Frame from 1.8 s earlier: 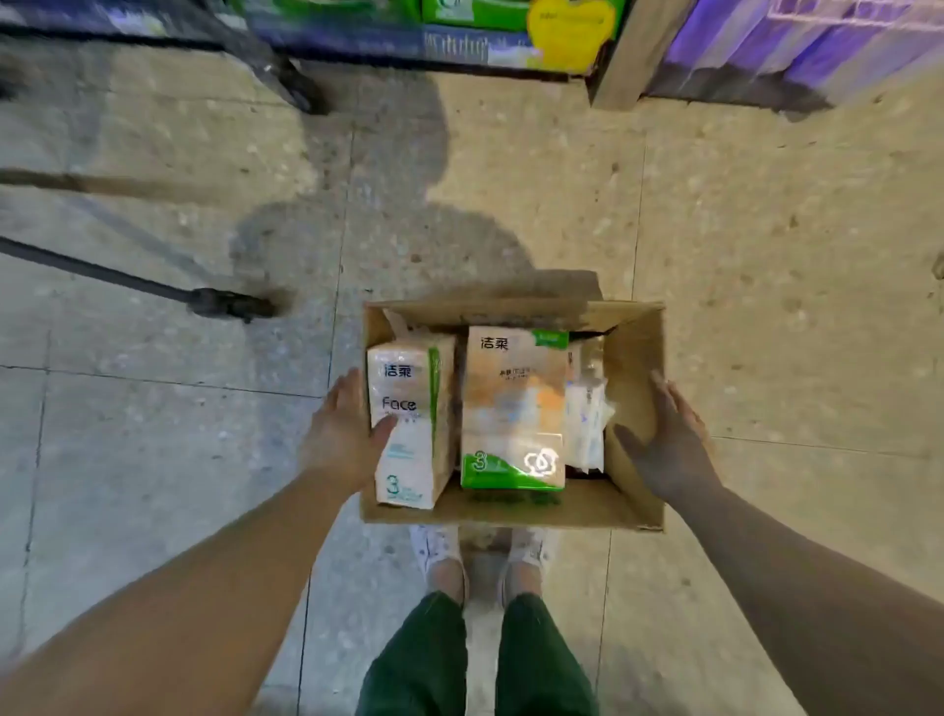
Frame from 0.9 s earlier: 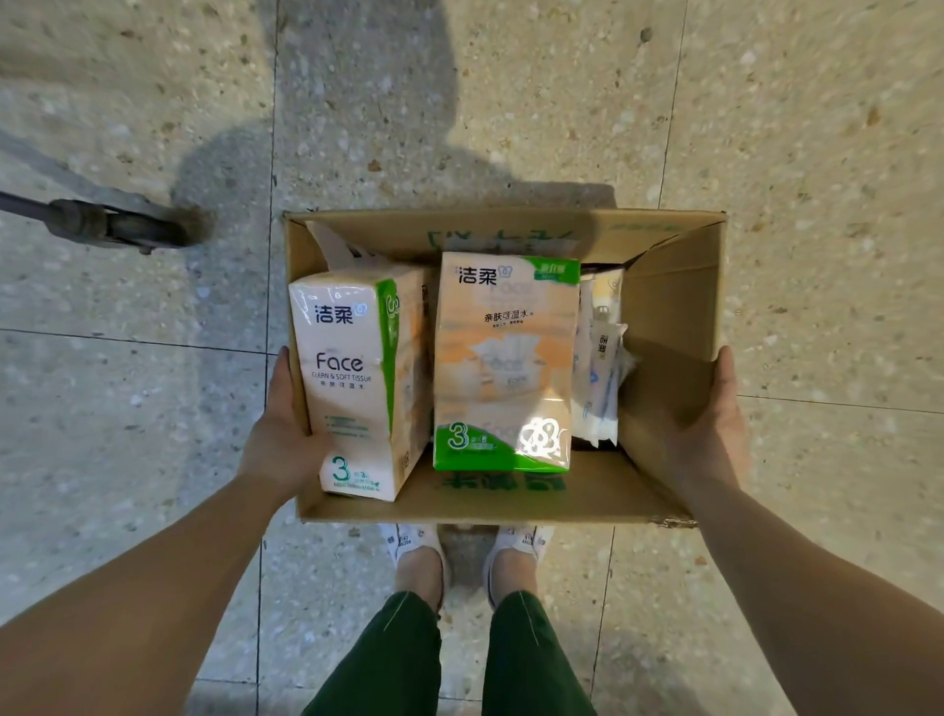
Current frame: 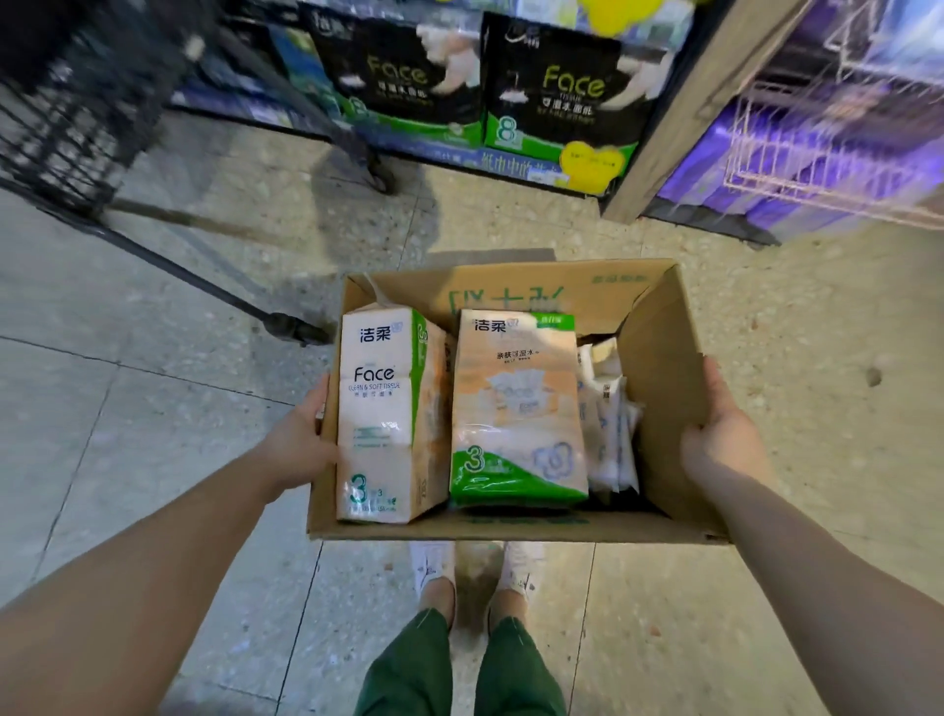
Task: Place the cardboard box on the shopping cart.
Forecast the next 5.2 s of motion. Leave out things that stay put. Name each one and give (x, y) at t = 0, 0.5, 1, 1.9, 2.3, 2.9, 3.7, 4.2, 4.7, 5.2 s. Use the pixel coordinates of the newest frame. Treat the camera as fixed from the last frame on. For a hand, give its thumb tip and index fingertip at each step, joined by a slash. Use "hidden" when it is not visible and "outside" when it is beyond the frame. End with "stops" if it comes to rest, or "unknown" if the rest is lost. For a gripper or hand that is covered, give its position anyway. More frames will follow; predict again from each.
open cardboard box: (516, 402) (324, 326) outside hidden hidden hidden outside outside outside outside
large peach and green tissue pack: (391, 413) (42, 392) outside hidden hidden hidden outside outside outside outside
large peach and green tissue pack: (518, 406) (352, 326) outside hidden hidden hidden outside outside outside outside
left hand: (355, 454)/(344, 368) outside outside unknown
right hand: (697, 430)/(711, 354) (710, 251)/(711, 75) outside unknown

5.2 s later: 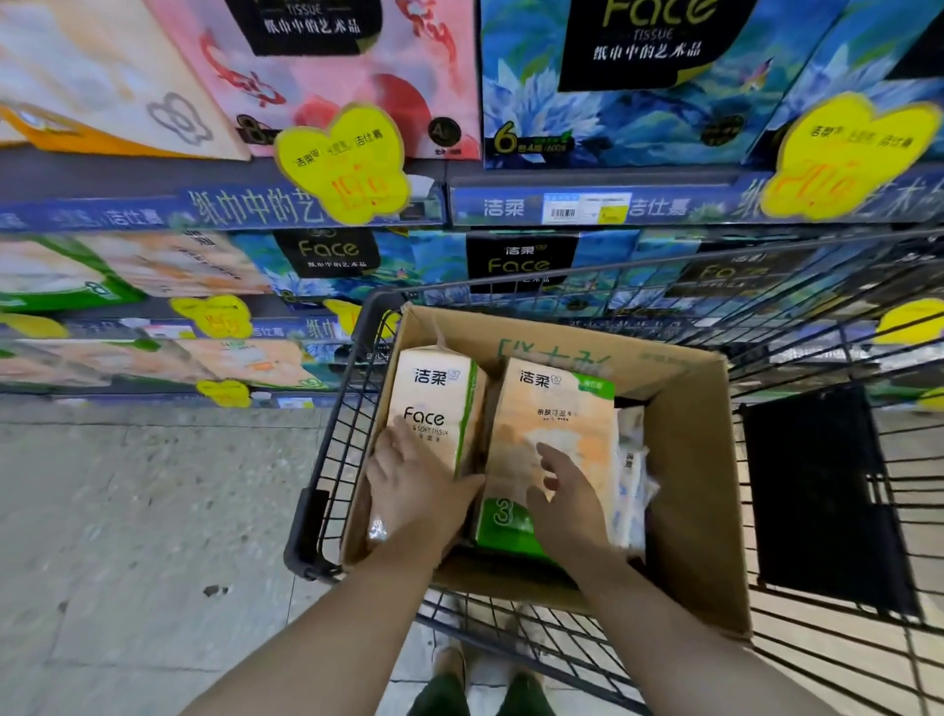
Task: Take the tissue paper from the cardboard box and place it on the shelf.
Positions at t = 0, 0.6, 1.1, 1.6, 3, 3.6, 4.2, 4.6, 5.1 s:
large peach and green tissue pack: (428, 440) (443, 455) (347, 451) outside hidden hidden outside outside hidden
left hand: (481, 470)/(385, 414) (460, 463)/(398, 414) (314, 468)/(287, 403) outside unknown
right hand: (532, 481)/(537, 439) (515, 460)/(530, 424) (433, 443)/(441, 409) outside unknown

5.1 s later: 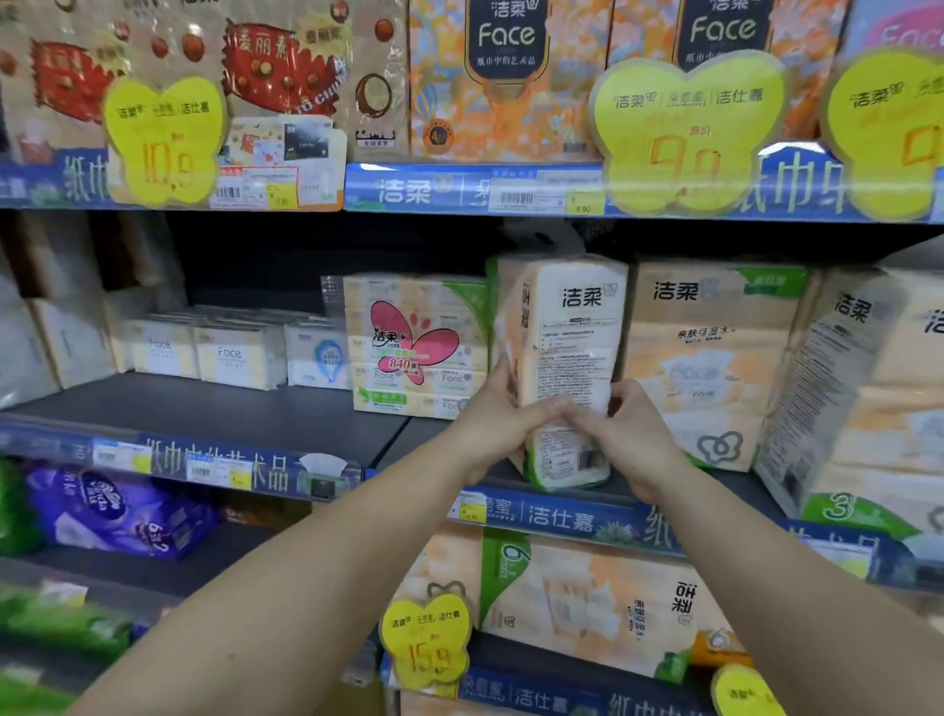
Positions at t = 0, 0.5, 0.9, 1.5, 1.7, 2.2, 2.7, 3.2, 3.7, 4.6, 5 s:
large peach and green tissue pack: (558, 369) (513, 363) (523, 366) (554, 355) (556, 354) (554, 351) (540, 343) stops
left hand: (573, 400)/(525, 354) (508, 390)/(477, 356) (480, 386)/(472, 354) (507, 406)/(500, 360) (503, 410)/(485, 338) (500, 424)/(494, 336) (717, 541)/(694, 473) outside unknown
right hand: (558, 403)/(587, 393) (513, 453)/(511, 399) (569, 421)/(598, 382) (589, 421)/(616, 392) (585, 425)/(595, 387) (592, 437)/(590, 384) (760, 554)/(758, 508) unknown

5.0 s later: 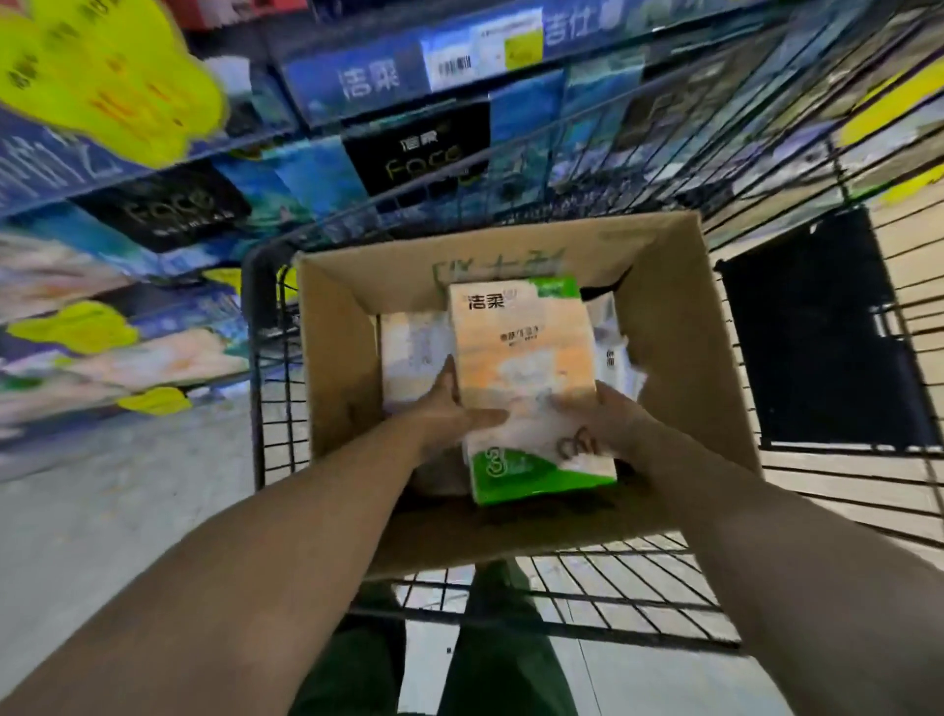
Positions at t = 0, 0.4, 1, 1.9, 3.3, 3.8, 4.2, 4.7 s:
large peach and green tissue pack: (531, 388) (517, 365) outside hidden hidden hidden hidden hidden
left hand: (506, 413)/(444, 359) (490, 418)/(441, 340) outside unknown
right hand: (555, 407)/(568, 386) (529, 407)/(563, 375) outside unknown

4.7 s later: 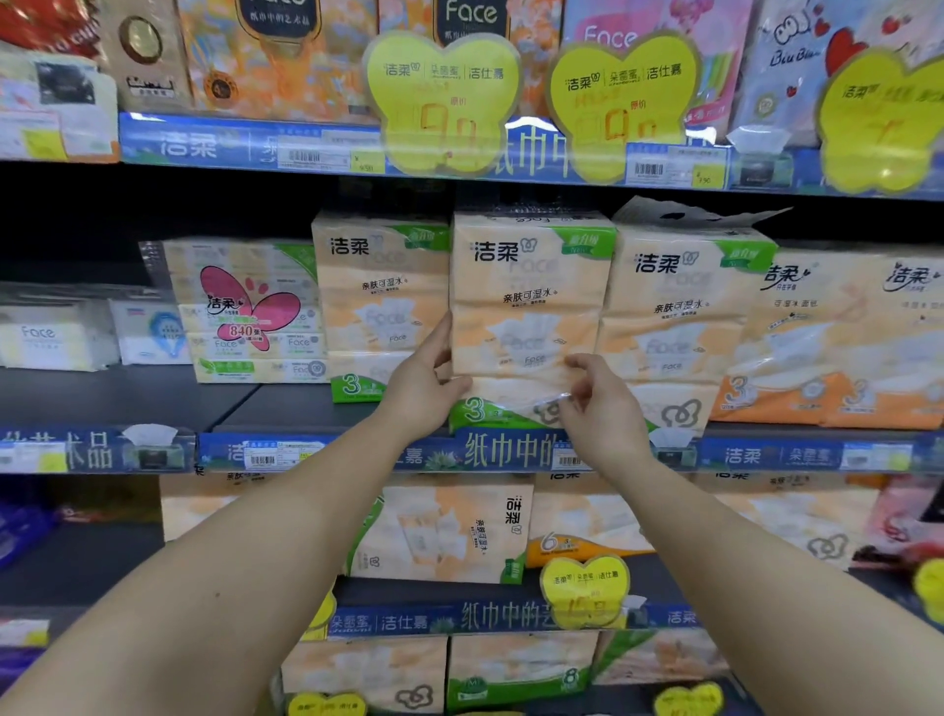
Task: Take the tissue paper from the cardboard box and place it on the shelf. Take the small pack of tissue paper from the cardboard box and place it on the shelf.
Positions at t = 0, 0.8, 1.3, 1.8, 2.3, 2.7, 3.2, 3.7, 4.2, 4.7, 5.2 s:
small white and yellow Face tissue pack: hidden hidden hidden outside outside outside outside outside outside outside (909, 707)
left hand: (465, 383)/(449, 312) (594, 553)/(582, 488) outside outside outside outside outside outside outside outside outside/(822, 712)
right hand: (567, 396)/(566, 356) (631, 544)/(650, 499) outside outside outside outside outside outside outside outside (925, 683)/(912, 668)

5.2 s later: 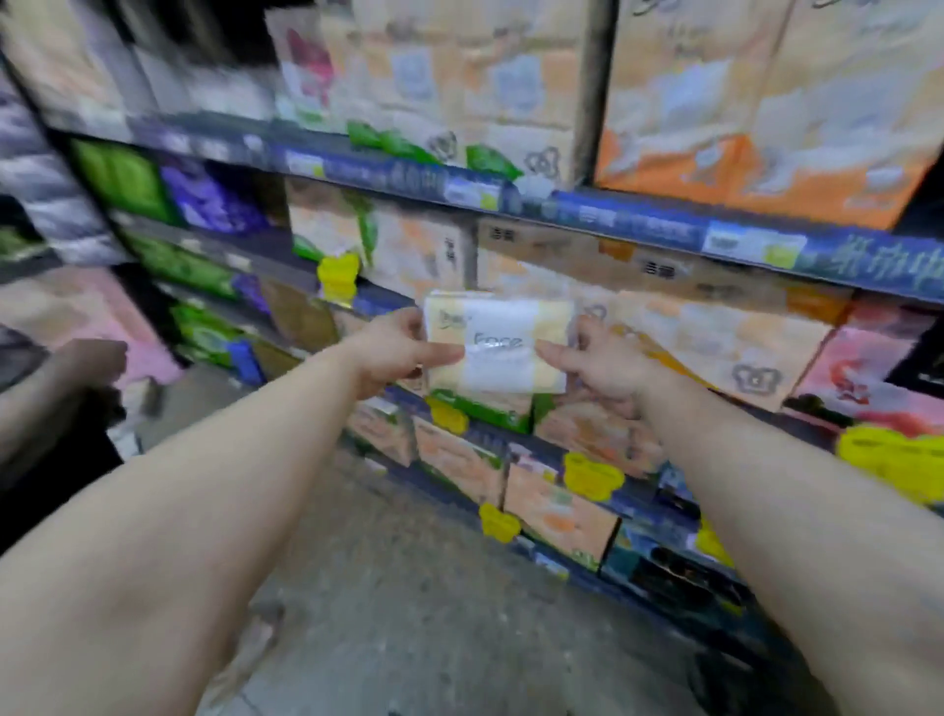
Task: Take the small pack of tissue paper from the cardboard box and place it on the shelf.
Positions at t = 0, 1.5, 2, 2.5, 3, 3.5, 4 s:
small white and yellow Face tissue pack: (499, 343) (202, 94) (162, 81) (182, 95) (189, 92) (179, 86) (176, 89)
left hand: (462, 359)/(457, 336) (181, 100)/(184, 94) (149, 91)/(149, 77) (170, 105)/(174, 92) (179, 93)/(187, 89) (170, 84)/(163, 59) (178, 107)/(178, 69)
right hand: (540, 350)/(545, 345) (232, 100)/(239, 84) (184, 91)/(195, 80) (202, 105)/(207, 95) (206, 97)/(215, 89) (198, 94)/(215, 83) (198, 99)/(198, 61)

